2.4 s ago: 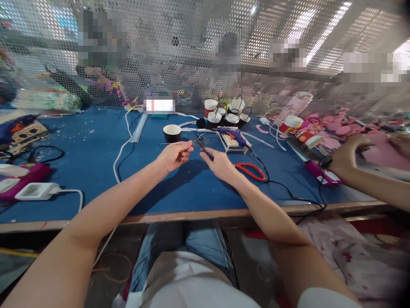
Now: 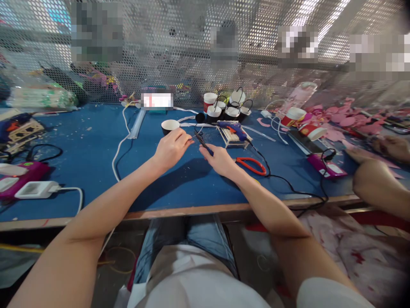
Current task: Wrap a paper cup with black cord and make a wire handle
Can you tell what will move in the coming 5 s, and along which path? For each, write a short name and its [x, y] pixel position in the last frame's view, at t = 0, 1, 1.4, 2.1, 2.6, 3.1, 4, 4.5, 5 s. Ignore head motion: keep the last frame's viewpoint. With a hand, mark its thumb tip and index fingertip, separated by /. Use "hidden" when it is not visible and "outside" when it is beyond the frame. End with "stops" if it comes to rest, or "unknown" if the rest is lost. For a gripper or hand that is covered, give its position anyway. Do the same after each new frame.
left hand: [194, 141]/[191, 142] [192, 138]/[191, 140] [194, 139]/[191, 140] [193, 143]/[196, 139] [190, 137]/[187, 131] [192, 142]/[193, 142] stops
right hand: [200, 148]/[199, 149] [202, 146]/[200, 145] [199, 150]/[197, 146] [200, 147]/[204, 157] [202, 146]/[201, 149] [200, 148]/[199, 154] [201, 147]/[200, 152] [199, 151]/[197, 149] [199, 149]/[203, 158]

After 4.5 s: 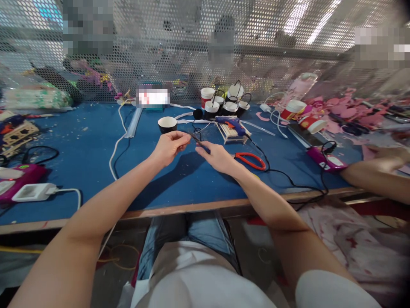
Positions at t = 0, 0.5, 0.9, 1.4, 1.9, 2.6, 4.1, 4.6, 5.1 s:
left hand: [192, 137]/[189, 139] [190, 142]/[191, 138] [192, 137]/[190, 140] [191, 141]/[191, 140] [188, 136]/[188, 129] [189, 136]/[188, 132] [189, 136]/[188, 133] [189, 141]/[190, 137] [191, 136]/[188, 141]
right hand: [197, 148]/[195, 147] [197, 146]/[201, 155] [197, 146]/[197, 149] [197, 145]/[199, 152] [200, 143]/[200, 149] [201, 142]/[200, 145] [198, 145]/[198, 148] [197, 146]/[202, 155] [197, 146]/[199, 153]

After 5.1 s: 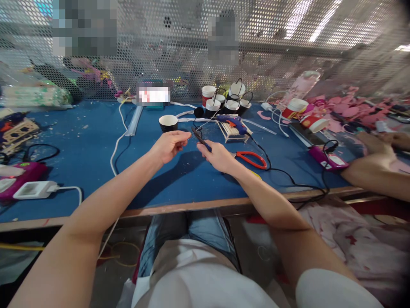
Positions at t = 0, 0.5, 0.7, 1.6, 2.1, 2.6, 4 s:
left hand: [192, 134]/[189, 139] [194, 142]/[190, 136] [190, 140]/[192, 134] [192, 142]/[191, 133] [192, 134]/[190, 134] [189, 138]/[188, 136] [195, 139]/[190, 135]

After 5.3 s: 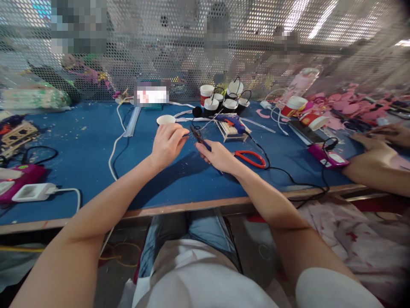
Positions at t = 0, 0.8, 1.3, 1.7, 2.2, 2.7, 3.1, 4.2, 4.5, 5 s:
dark-handled pliers: [205, 145] [206, 143] [204, 144] [206, 143] [205, 144] [205, 144] [205, 144] [204, 144] [205, 145] [202, 152]
left hand: [188, 139]/[188, 135] [192, 141]/[188, 136] [189, 135]/[184, 140] [190, 141]/[186, 136] [186, 140]/[186, 140] [188, 134]/[185, 139] [186, 137]/[185, 131] [191, 138]/[183, 142] [191, 139]/[189, 139] [185, 146]/[184, 148]
right hand: [196, 144]/[198, 152] [197, 143]/[198, 150] [196, 144]/[197, 151] [197, 142]/[198, 149] [196, 143]/[200, 153] [197, 143]/[198, 150] [197, 142]/[199, 150] [197, 144]/[196, 145] [197, 145]/[196, 145] [194, 152]/[191, 150]

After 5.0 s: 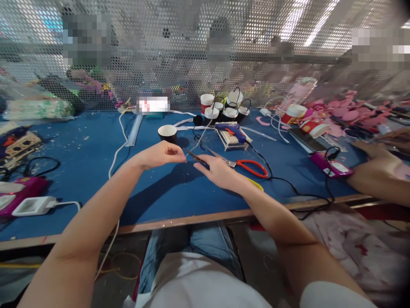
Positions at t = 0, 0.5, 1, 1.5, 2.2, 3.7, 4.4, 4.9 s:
dark-handled pliers: [203, 163] [192, 175] [198, 188] stops
thin metal wire: [193, 149] [178, 147] [189, 151] [191, 163] [189, 162] [188, 154] stops
left hand: [186, 158]/[185, 159] [184, 141]/[186, 143] [184, 157]/[189, 159] [183, 164]/[187, 163] [187, 164]/[188, 167] [188, 156]/[188, 161] stops
right hand: [195, 164]/[192, 161] [190, 183]/[190, 166] [188, 174]/[189, 158] [198, 163]/[198, 168] [191, 160]/[192, 164] [190, 148]/[194, 153] [186, 153]/[190, 158] [186, 153]/[190, 157]

